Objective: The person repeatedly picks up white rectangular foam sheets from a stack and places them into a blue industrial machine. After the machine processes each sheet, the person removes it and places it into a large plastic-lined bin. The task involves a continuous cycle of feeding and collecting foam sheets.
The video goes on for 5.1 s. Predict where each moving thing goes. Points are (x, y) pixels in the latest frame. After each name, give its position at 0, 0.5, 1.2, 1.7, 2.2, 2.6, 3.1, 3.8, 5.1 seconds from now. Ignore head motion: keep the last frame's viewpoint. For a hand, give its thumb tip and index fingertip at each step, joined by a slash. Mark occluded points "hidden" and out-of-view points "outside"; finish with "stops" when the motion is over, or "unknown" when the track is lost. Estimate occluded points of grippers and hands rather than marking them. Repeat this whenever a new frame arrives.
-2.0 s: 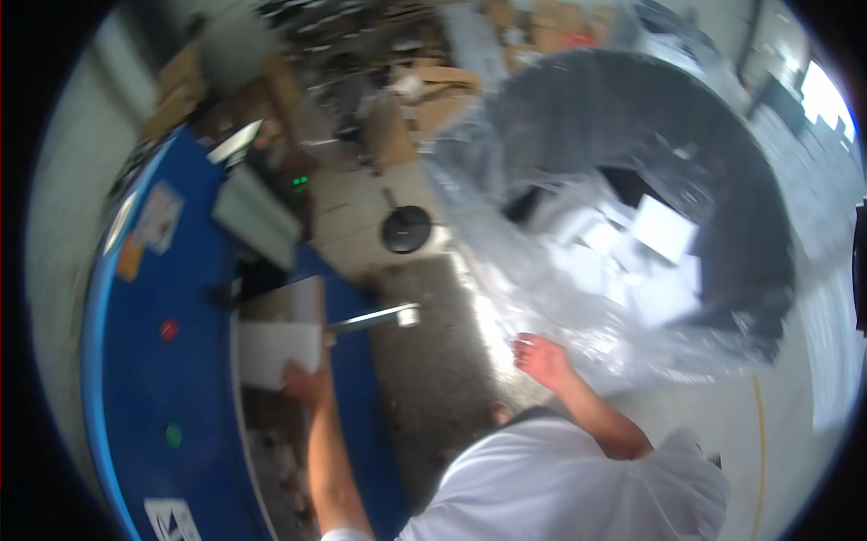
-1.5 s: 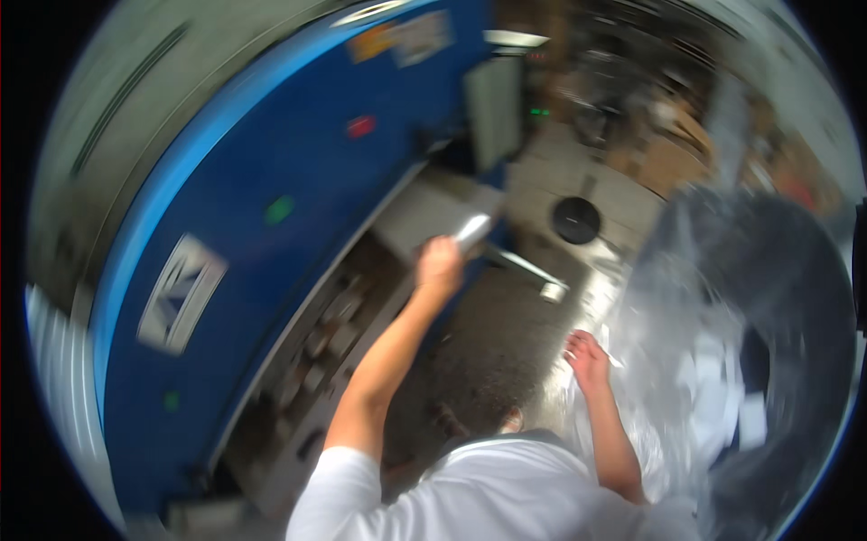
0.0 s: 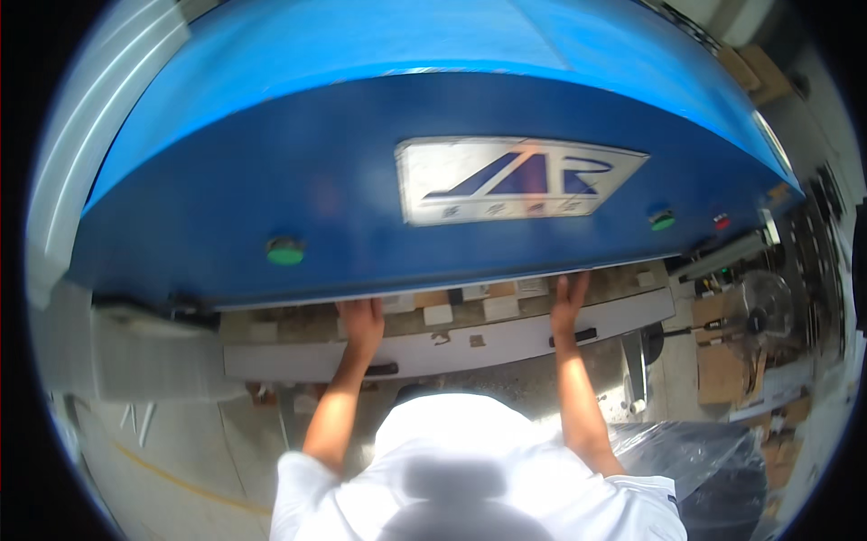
stack of white foam sheets: (95, 128) (95, 128) (95, 128) hidden hidden hidden outside (540, 4) outside
left hand: (371, 296)/(370, 280) (314, 246)/(224, 214) (165, 326)/(118, 314) (56, 250)/(73, 246) (77, 229)/(97, 221) (74, 188)/(94, 182) unknown
right hand: (560, 278)/(581, 262) (655, 225)/(701, 205) (735, 254)/(769, 188) unknown

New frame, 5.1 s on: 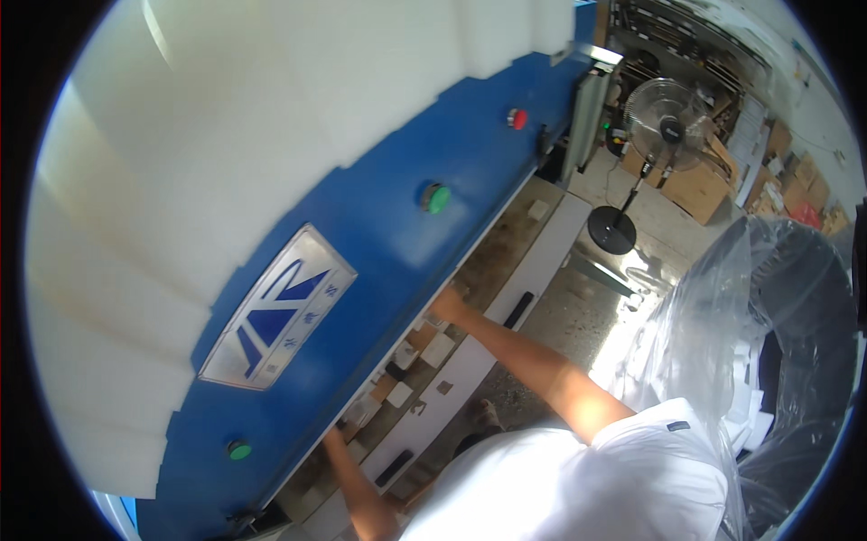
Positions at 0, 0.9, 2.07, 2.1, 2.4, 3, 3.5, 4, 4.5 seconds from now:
white foam sheet: hidden outside (513, 373) (499, 371) (405, 357) hidden hidden hidden hidden
left hand: (317, 403)/(316, 397) (646, 55)/(659, 2) (445, 422)/(420, 408) (440, 428)/(414, 414) (354, 410)/(335, 405) (355, 409)/(337, 405) (353, 418)/(333, 414) (247, 428)/(187, 446) (322, 405)/(273, 399)
right hand: (417, 300)/(414, 287) (729, 354)/(725, 343) (592, 306)/(586, 290) (580, 304)/(574, 289) (465, 302)/(458, 273) (437, 296)/(430, 284) (448, 298)/(442, 273) (407, 209)/(431, 137) (494, 317)/(501, 274)

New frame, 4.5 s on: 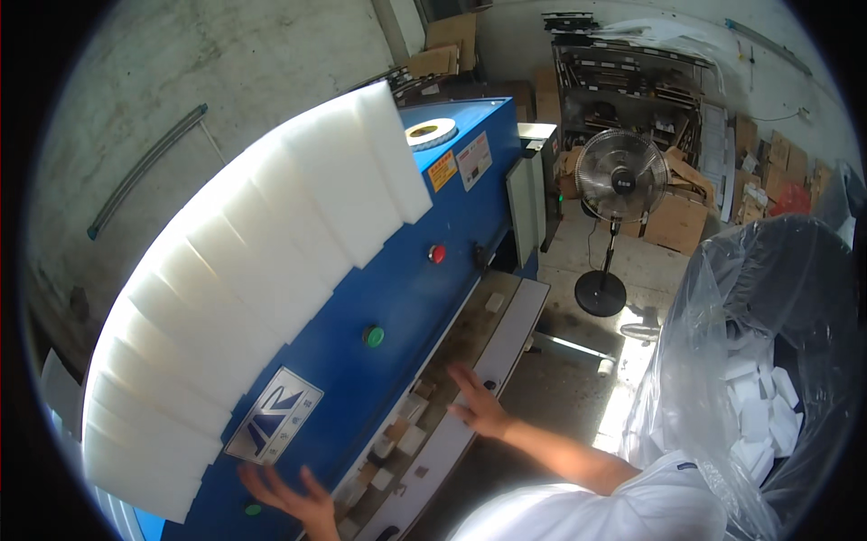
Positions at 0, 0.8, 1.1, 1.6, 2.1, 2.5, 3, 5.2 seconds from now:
white foam sheet: (397, 156) (352, 155) (462, 152) (528, 449) (551, 365) (555, 341) (501, 324) (522, 383)
left hand: (297, 470)/(260, 461) (420, 125)/(401, 111) (463, 240)/(473, 207) (416, 485)/(403, 465) (373, 517)/(352, 523) (379, 519)/(354, 522) (371, 492)/(340, 503) (499, 465)/(483, 449)
right hand: (449, 406)/(452, 369) (661, 428)/(668, 413) (661, 431)/(667, 417) (638, 369)/(603, 357) (624, 351)/(624, 334) (617, 351)/(619, 341) (515, 342)/(519, 320) (624, 368)/(614, 355)

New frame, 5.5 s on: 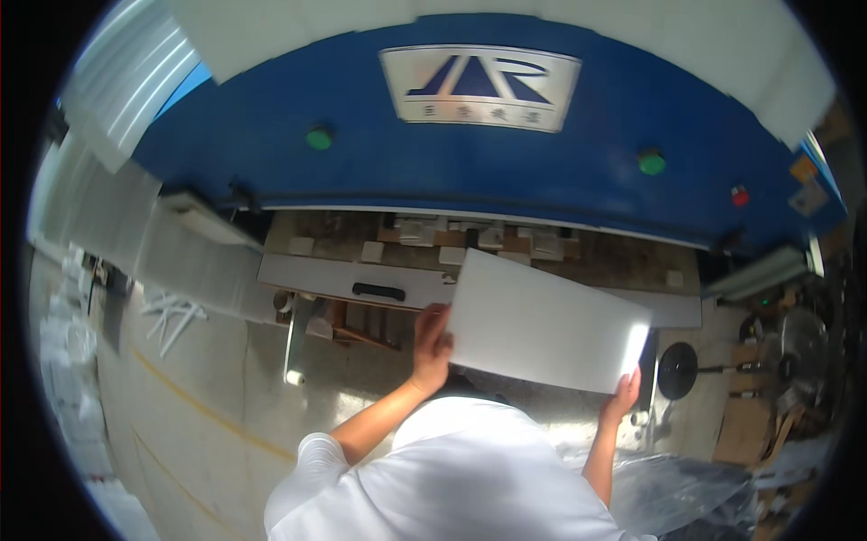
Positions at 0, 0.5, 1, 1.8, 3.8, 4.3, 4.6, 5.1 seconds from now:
white foam sheet: (545, 325) (476, 231) hidden hidden hidden hidden hidden hidden
white foam sheet: hidden hidden hidden (758, 81) (632, 345) (656, 330) (645, 293) (642, 288)
left hand: (450, 334)/(451, 308) (406, 210)/(404, 201) (401, 238)/(400, 221) (427, 152)/(394, 108) (386, 263)/(373, 254) (388, 273)/(372, 254) (400, 267)/(374, 246) (427, 225)/(421, 213)
right hand: (627, 374)/(633, 362) (557, 236)/(568, 221) (589, 248)/(624, 240) (601, 294)/(635, 276) (672, 415)/(678, 406) (675, 391)/(677, 387) (655, 335)/(674, 334) (556, 246)/(565, 229)

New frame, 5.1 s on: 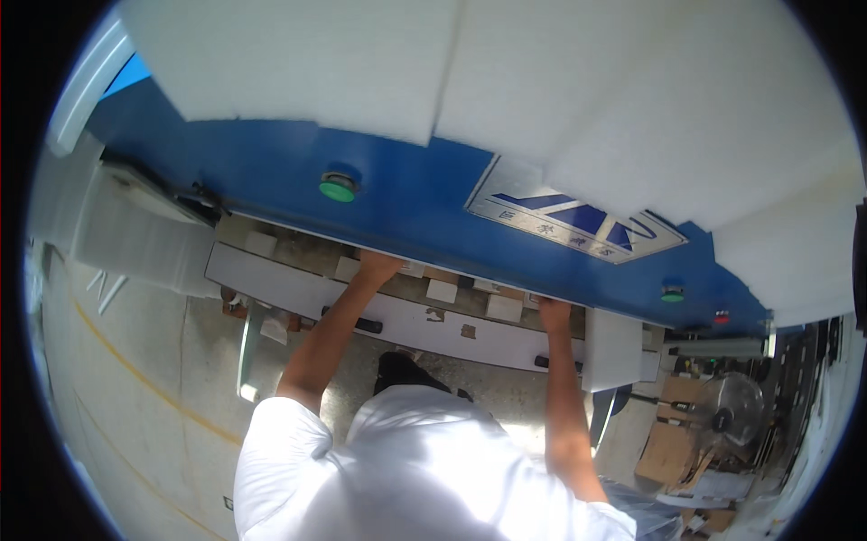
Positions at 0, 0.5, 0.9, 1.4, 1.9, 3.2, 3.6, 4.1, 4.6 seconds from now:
white foam sheet: hidden (471, 277) (591, 489) hidden hidden hidden hidden hidden hidden
white foam sheet: (614, 345) (614, 345) (614, 345) (619, 339) (545, 398) hidden hidden hidden hidden
left hand: (407, 243)/(401, 227) (378, 238)/(375, 224) (544, 467)/(562, 452) (584, 382)/(611, 370) (458, 405)/(459, 372) (387, 260)/(358, 216) (369, 161)/(292, 108) (700, 401)/(760, 392) unknown
right hand: (540, 287)/(553, 272) (555, 303)/(563, 294) (588, 495)/(595, 482) (565, 500)/(562, 480) (596, 435)/(603, 424) (646, 317)/(686, 313) (663, 275)/(710, 270) (540, 436)/(551, 426) (561, 487)/(566, 481)

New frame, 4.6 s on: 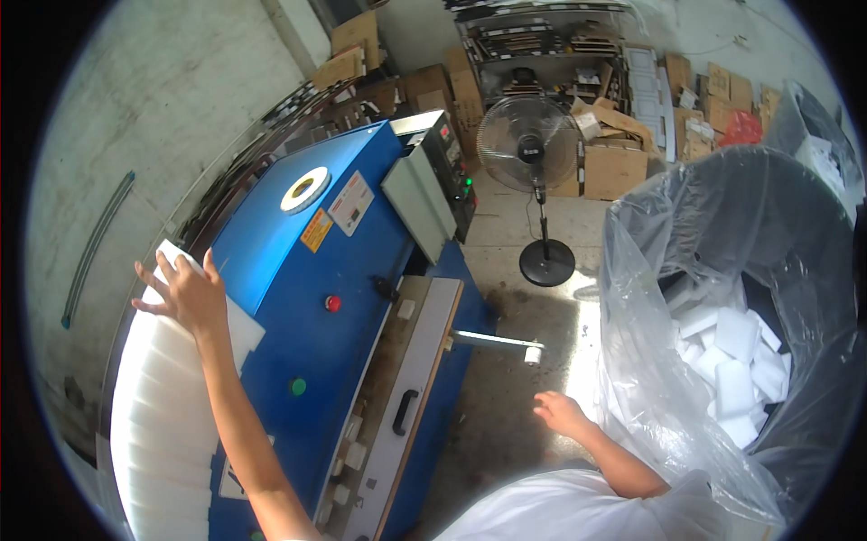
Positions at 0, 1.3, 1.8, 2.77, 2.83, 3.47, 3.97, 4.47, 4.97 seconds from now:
white foam sheet: (213, 300) (464, 362) (481, 341) hidden hidden (356, 375) (368, 348) (398, 362) (367, 491)
left hand: (206, 256)/(184, 262) (361, 531)/(350, 535) (368, 526)/(349, 534) (341, 494)/(333, 493) (342, 501)/(334, 499) (504, 446)/(503, 420) (367, 363)/(356, 341) (429, 391)/(425, 367) (372, 524)/(370, 522)
right hand: (537, 411)/(538, 401) (531, 337)/(535, 316) (547, 326)/(553, 314) (376, 406)/(370, 399) (378, 402)/(370, 398) (583, 355)/(568, 340) (669, 407)/(656, 394) (574, 357)/(562, 356) (450, 410)/(438, 389)

